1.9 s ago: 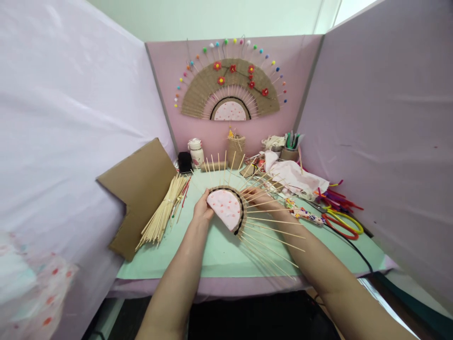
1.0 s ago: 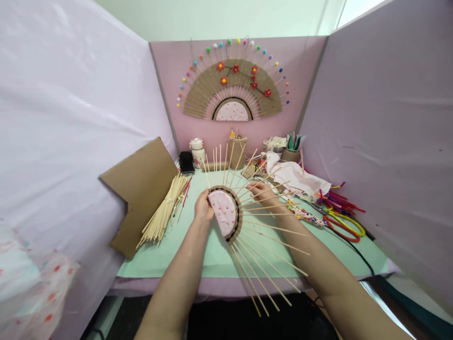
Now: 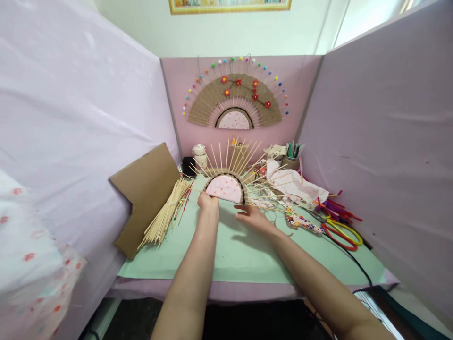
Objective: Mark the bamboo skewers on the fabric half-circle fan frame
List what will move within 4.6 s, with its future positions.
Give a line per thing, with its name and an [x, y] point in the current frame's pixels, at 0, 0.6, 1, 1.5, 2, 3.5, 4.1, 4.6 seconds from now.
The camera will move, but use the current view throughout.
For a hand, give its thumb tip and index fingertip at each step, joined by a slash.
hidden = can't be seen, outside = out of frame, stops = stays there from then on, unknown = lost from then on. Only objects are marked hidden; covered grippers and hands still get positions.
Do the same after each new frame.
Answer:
half-circle fabric fan frame with bamboo skewers: [226, 185] [239, 183] [240, 183] [243, 182] [244, 181] [242, 181] [239, 184] [240, 185]
left hand: [203, 188]/[203, 182] [217, 193]/[216, 193] [219, 190]/[218, 192] [219, 189]/[218, 195] [221, 190]/[220, 193] [218, 189]/[220, 190] stops
right hand: [238, 212]/[237, 202] [252, 190]/[250, 189] [254, 190]/[252, 189] [259, 188]/[257, 188] [260, 187]/[259, 187] [257, 190]/[255, 188] stops

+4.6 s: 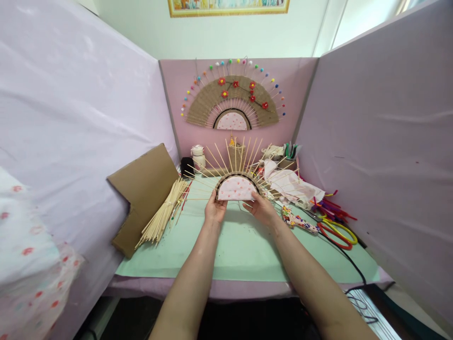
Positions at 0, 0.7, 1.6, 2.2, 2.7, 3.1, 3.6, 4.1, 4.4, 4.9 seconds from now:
half-circle fabric fan frame with bamboo skewers: [236, 185] [238, 182] [239, 186] [242, 183] [243, 183] [246, 181] [246, 181] [245, 181] [244, 182] [241, 183]
right hand: [250, 192]/[249, 190] [252, 189]/[251, 189] [249, 192]/[249, 190] [252, 190]/[252, 189] [253, 190]/[253, 189] [257, 188]/[258, 186] [257, 188]/[257, 186] [255, 190]/[256, 188] [253, 190]/[254, 189] [251, 191]/[252, 191]

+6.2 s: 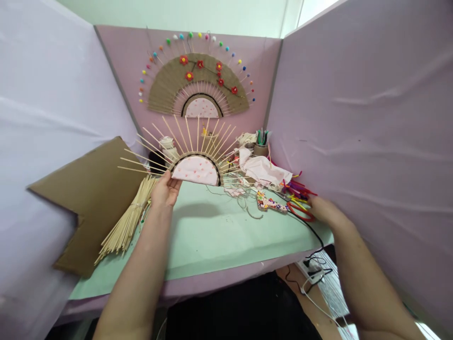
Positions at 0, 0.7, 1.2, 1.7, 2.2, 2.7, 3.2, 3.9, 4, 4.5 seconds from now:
half-circle fabric fan frame with bamboo skewers: [195, 165] [170, 141] [201, 193] [202, 198] stops
scissors with red and yellow handles: [297, 206] [304, 213] [289, 216] [272, 220] [253, 225] [246, 222] [246, 221] [243, 221] [243, 222] [244, 226]
left hand: [169, 171]/[170, 168] [151, 122]/[156, 124] [218, 204]/[222, 199] [218, 211]/[225, 208] [223, 208]/[227, 208] [223, 206]/[227, 207] unknown
right hand: [309, 208]/[306, 210] [311, 218]/[313, 219] unknown

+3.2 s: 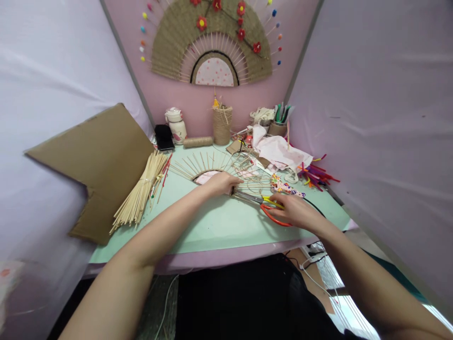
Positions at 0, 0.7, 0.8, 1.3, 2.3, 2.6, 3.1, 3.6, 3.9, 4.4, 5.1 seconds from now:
scissors with red and yellow handles: [265, 204] [263, 204] [264, 204] [265, 209] [313, 202] [328, 200] stops
colorful patterned hot glue gun: [284, 187] [284, 187] [284, 187] [284, 187] [284, 187] [284, 186] [282, 184] [303, 182] [275, 192] [253, 191] [250, 190]

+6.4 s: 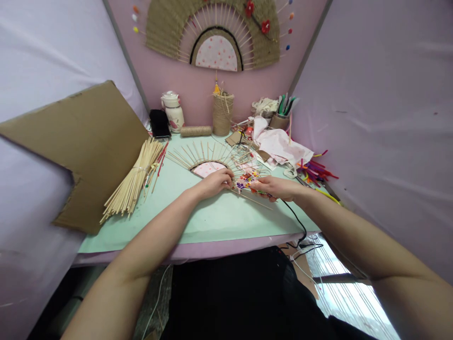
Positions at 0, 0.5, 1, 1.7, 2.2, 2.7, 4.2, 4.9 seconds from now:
half-circle fabric fan frame with bamboo skewers: [211, 168] [211, 168] [210, 168] [212, 167] [211, 167] [212, 167] [215, 167] [210, 146]
colorful patterned hot glue gun: [248, 183] [248, 183] [248, 179] [297, 179] [292, 189] [295, 194] stops
left hand: [227, 184]/[230, 189] [228, 184]/[230, 189] [228, 185]/[230, 189] [231, 184]/[232, 188] [231, 183]/[232, 187] [232, 184]/[233, 186] [232, 187]/[235, 190] [219, 155]/[223, 150]
right hand: [248, 184]/[254, 193] [247, 184]/[255, 193] [246, 183]/[257, 190] [295, 186]/[299, 191] [300, 196]/[300, 185] [240, 193]/[240, 191] [249, 193]/[245, 185] [247, 179]/[243, 176]

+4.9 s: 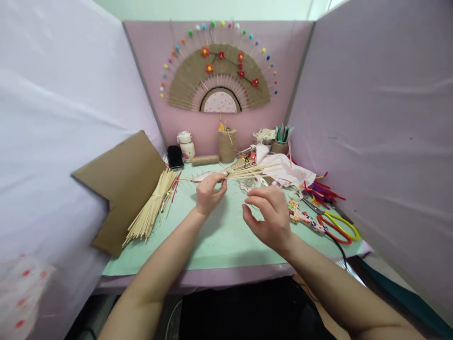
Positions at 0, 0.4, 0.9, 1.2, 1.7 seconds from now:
half-circle fabric fan frame with bamboo skewers: [216, 176] [206, 152] [225, 158] [224, 165] [223, 169]
left hand: [224, 182]/[227, 179] [185, 145]/[185, 145] [191, 159]/[190, 162] [196, 168]/[195, 171] [192, 173]/[194, 177]
right hand: [247, 204]/[243, 201] [214, 182]/[217, 182] [243, 173]/[246, 179] [237, 179]/[239, 177] [236, 183]/[240, 179]

